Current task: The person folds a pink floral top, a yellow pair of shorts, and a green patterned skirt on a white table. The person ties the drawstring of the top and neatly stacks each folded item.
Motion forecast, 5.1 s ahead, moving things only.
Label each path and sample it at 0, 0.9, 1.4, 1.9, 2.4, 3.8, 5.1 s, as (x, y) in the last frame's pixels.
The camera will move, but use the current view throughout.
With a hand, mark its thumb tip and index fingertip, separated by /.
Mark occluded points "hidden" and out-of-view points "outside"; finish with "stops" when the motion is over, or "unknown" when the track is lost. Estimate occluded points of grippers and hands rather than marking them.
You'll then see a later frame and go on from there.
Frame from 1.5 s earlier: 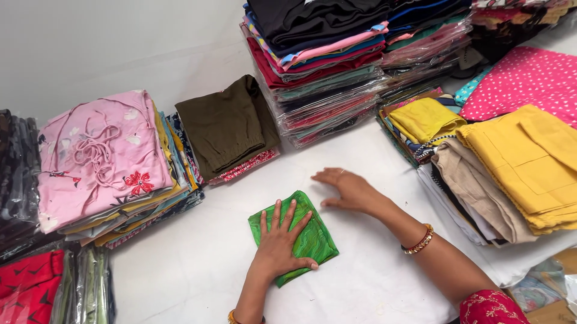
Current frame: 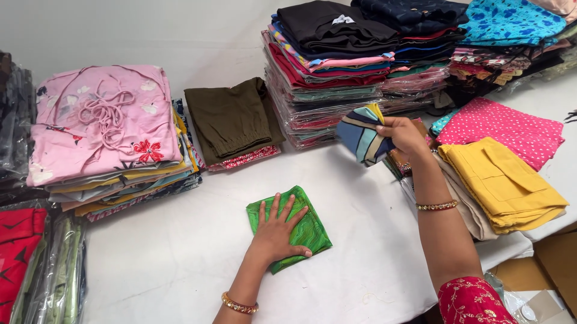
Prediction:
green patterned folded cloth: (292, 228) (292, 228) (292, 228) (280, 258) (314, 208) hidden hidden
yellow and blue striped folded cloth bundle: (364, 134) (279, 217) (277, 220) (276, 219) (284, 211) (401, 134) (389, 145)
left hand: (313, 259)/(306, 208) (245, 196)/(251, 187) (248, 206)/(229, 186) (265, 236)/(225, 219) (278, 234)/(250, 199) (394, 148)/(398, 140) (391, 173)/(394, 145)
right hand: (378, 127)/(372, 124) (305, 238)/(287, 232) (301, 234)/(300, 220) (296, 228)/(295, 190) (304, 222)/(297, 184) (410, 141)/(404, 126) (397, 176)/(388, 141)

